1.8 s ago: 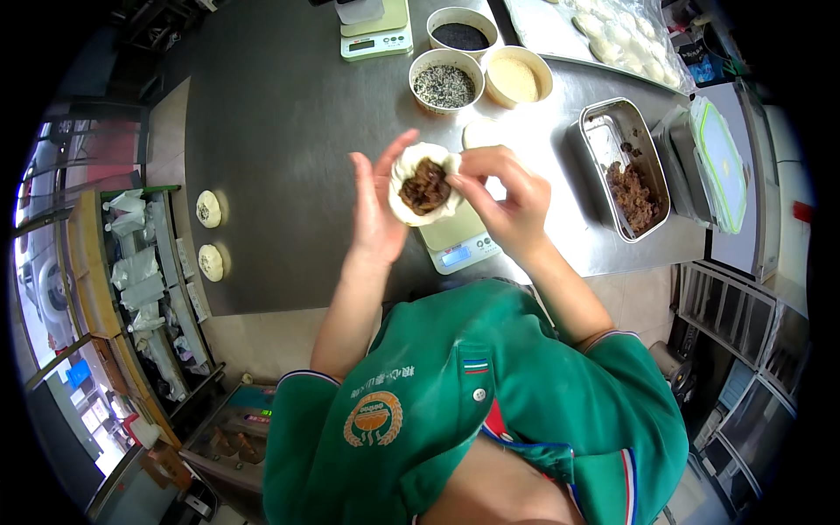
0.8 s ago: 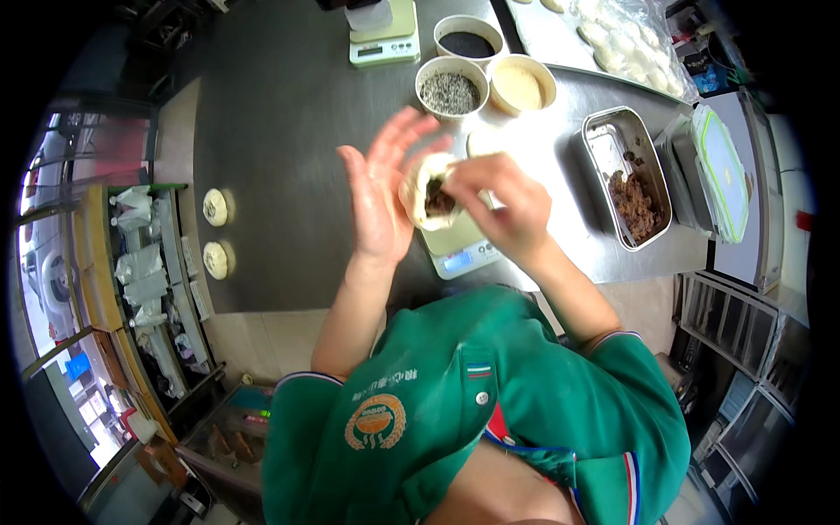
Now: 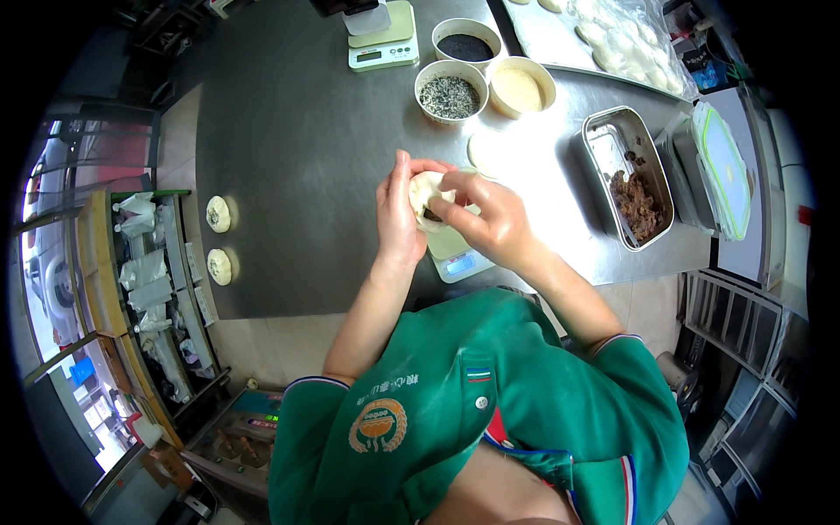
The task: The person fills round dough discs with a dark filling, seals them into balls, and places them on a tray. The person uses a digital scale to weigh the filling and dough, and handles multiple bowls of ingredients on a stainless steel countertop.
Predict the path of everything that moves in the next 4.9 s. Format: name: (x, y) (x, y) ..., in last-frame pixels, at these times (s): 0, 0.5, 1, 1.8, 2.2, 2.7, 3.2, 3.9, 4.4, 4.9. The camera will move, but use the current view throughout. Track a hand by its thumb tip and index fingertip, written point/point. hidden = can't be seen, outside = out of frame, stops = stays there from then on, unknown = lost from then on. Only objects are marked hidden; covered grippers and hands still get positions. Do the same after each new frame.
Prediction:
filled dough bun with sesame topping: (429, 199) (448, 202) (455, 229) (475, 224) (482, 219) (474, 217) (485, 211) (480, 211) (423, 114) (450, 101)
left hand: (396, 154)/(444, 166) (407, 157)/(449, 162) (403, 184)/(453, 174) (428, 172)/(470, 171) (448, 171)/(483, 176) (461, 176)/(488, 186) (450, 174)/(497, 177) (421, 207)/(465, 160) (398, 86)/(429, 94) (455, 116)/(441, 93)
right hand: (448, 213)/(438, 201) (463, 209)/(460, 195) (471, 223)/(468, 213) (482, 235)/(479, 219) (485, 225)/(498, 202) (490, 230)/(483, 220) (482, 250)/(495, 212) (465, 212)/(467, 165) (528, 213)/(526, 207) (525, 187)/(523, 182)

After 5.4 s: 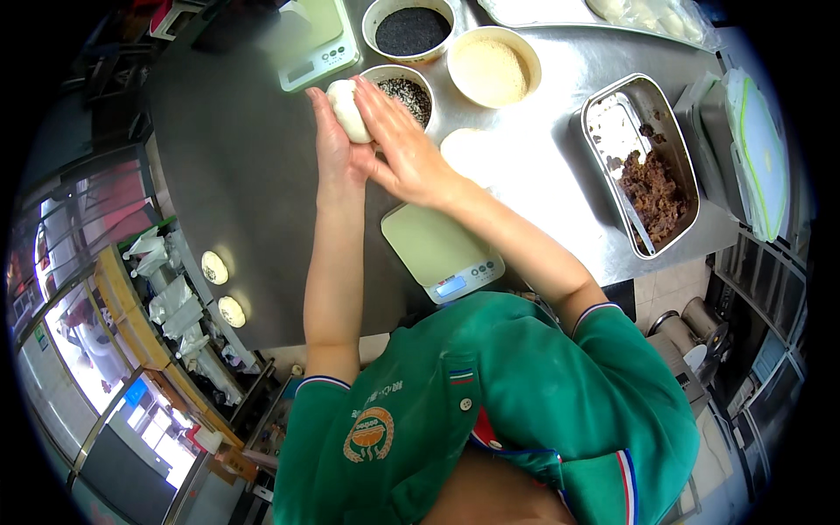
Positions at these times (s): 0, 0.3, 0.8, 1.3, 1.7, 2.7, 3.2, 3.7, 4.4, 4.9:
filled dough bun with sesame topping: (349, 110) (348, 116) (358, 133) (376, 133) (472, 105) outside outside stops
round dough wrapper: hidden hidden hidden hidden hidden hidden hidden (340, 274) (321, 288) (315, 273)
left hand: (303, 94)/(351, 78) (296, 109)/(337, 89) (295, 119)/(345, 106) (306, 149)/(353, 103) (389, 96)/(396, 62) (333, 261)/(328, 252) (327, 265)/(307, 245) (322, 246)/(297, 225) (318, 288)/(305, 288) (300, 291)/(303, 278)
right hand: (362, 159)/(367, 94) (366, 156)/(368, 100) (377, 146)/(376, 125) (377, 144)/(388, 88) (475, 57)/(453, 76) outside (392, 314)/(377, 310) (403, 313)/(390, 303) (336, 311)/(307, 271) (334, 292)/(316, 263)

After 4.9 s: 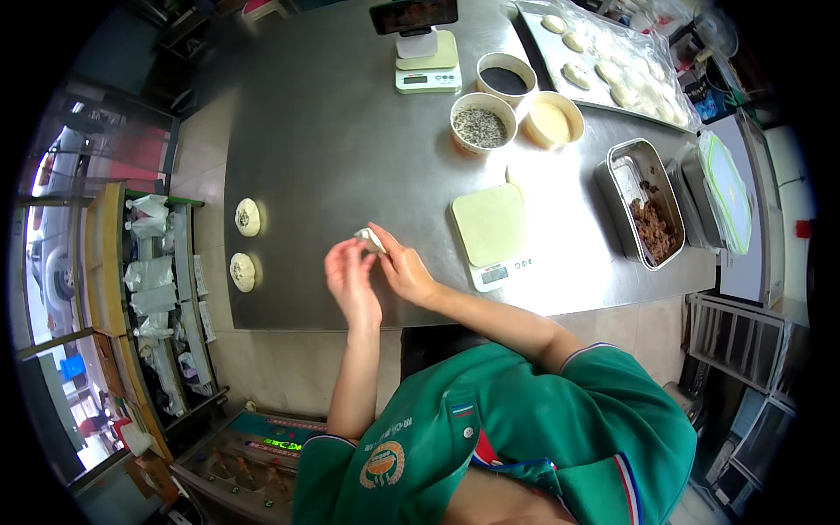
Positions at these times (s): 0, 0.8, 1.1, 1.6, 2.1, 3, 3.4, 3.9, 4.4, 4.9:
round dough wrapper: (371, 240) (569, 226) (593, 220) (596, 229) (602, 252) (599, 235) (628, 230) (587, 218) stops
flat metal filling spatula: hidden (652, 235) (654, 242) (658, 252) (661, 261) (659, 255) (660, 240) (655, 226) (628, 216) (639, 225)
left hand: (354, 249)/(357, 241) (552, 201)/(580, 197) (574, 190)/(603, 197) (584, 204)/(600, 206) (595, 225)/(609, 230) (584, 212)/(602, 213) (615, 202)/(638, 205) (576, 197)/(593, 199) (577, 187)/(596, 194) (572, 197)/(591, 196)
right hand: (382, 266)/(376, 230) (649, 234)/(653, 234) (634, 243)/(639, 238) (649, 223)/(644, 218) (660, 262)/(657, 257) (659, 259)/(651, 254) (663, 266)/(661, 249) (655, 242)/(654, 238) (633, 228)/(624, 216) (640, 245)/(636, 227)

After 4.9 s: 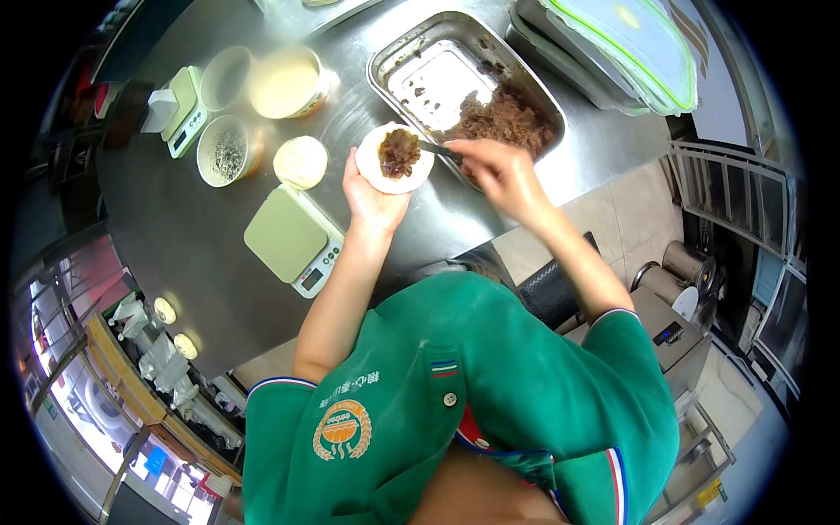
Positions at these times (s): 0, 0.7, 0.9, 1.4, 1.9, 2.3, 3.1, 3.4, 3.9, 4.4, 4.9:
round dough wrapper: (396, 157) (398, 170) (385, 179) (427, 174) (406, 154) (384, 163) (271, 253) stops
flat metal filling spatula: (437, 150) (410, 191) (449, 183) (469, 166) (463, 142) (393, 181) (350, 177) (477, 123) (505, 142) (483, 151) (462, 161)
left hand: (355, 151)/(388, 127) (354, 156)/(395, 134) (348, 161)/(388, 142) (390, 152)/(428, 142) (367, 139)/(403, 123) (346, 150)/(377, 133) (248, 270)/(250, 258) (241, 259)/(242, 245) (247, 257)/(235, 246) (409, 194)/(401, 161) (438, 183)/(425, 151)
right hand: (472, 165)/(448, 146) (453, 202)/(446, 189) (487, 198)/(477, 187) (501, 196)/(489, 175) (500, 185)/(484, 154) (451, 216)/(429, 196) (380, 198)/(382, 197) (497, 158)/(495, 150) (539, 170)/(533, 152) (496, 160)/(479, 148) (482, 183)/(479, 164)

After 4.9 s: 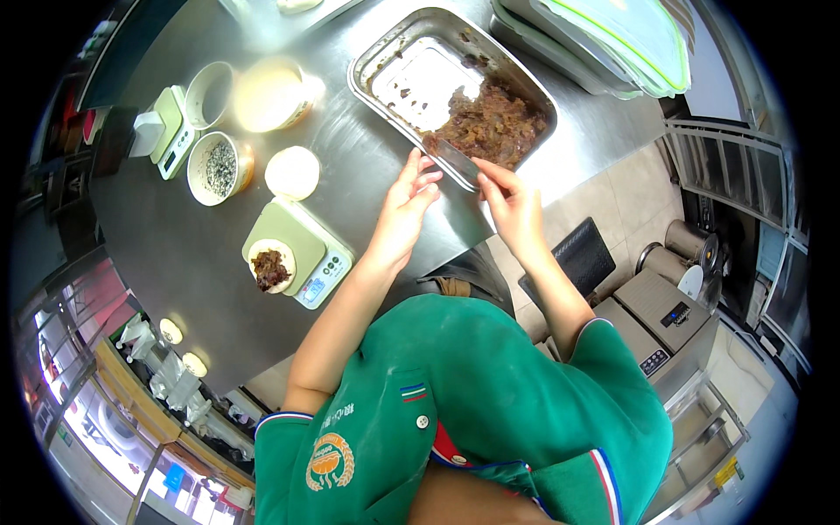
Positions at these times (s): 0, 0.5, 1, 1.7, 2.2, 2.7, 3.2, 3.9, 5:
round dough wrapper: (270, 266) (270, 266) (270, 266) (273, 262) (216, 312) (218, 301) (216, 299) (219, 303) (208, 317)
flat metal filling spatula: (454, 159) (290, 257) (354, 217) (477, 157) stops
left hand: (432, 184)/(416, 151) (285, 300)/(271, 289) (273, 289)/(252, 275) (274, 263)/(276, 263) (211, 301)/(216, 272) (213, 290)/(220, 256) (209, 289)/(223, 246) (200, 278)/(224, 243) (183, 284)/(214, 240)
right hand: (477, 180)/(472, 161) (331, 255)/(300, 248) (512, 163)/(496, 139) (291, 227)/(295, 221) (240, 277)/(242, 273) (238, 262)/(243, 257) (234, 265)/(235, 259) (241, 268)/(234, 265) (241, 288)/(225, 289)

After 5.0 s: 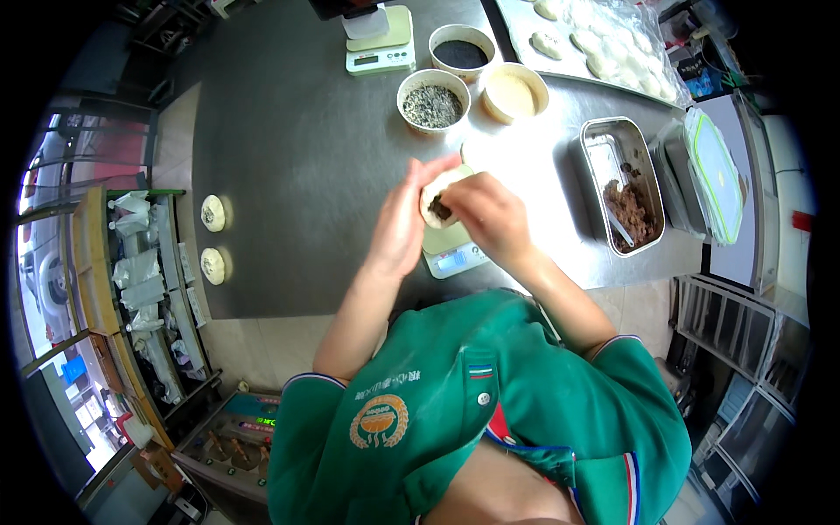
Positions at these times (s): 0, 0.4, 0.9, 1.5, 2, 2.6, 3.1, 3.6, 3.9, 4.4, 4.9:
round dough wrapper: (441, 202) (445, 197) (458, 191) (442, 190) (445, 196) (446, 208) (452, 196) (466, 218) (465, 219) (478, 220) (458, 216)
left hand: (394, 156)/(443, 151) (420, 163)/(450, 166) (403, 150)/(456, 151) (409, 161)/(446, 168) (393, 162)/(449, 155) (393, 159)/(452, 173) (394, 165)/(455, 150) (423, 172)/(478, 178) (426, 180)/(473, 180) (433, 209)/(467, 188) (408, 197)/(457, 168)
right hand: (453, 206)/(449, 194) (460, 196)/(462, 187) (474, 184)/(469, 171) (454, 203)/(447, 189) (466, 198)/(466, 186) (471, 225)/(457, 211) (476, 214)/(475, 189) (478, 227)/(476, 215) (476, 235)/(479, 220) (491, 186)/(480, 174) (436, 225)/(448, 151)

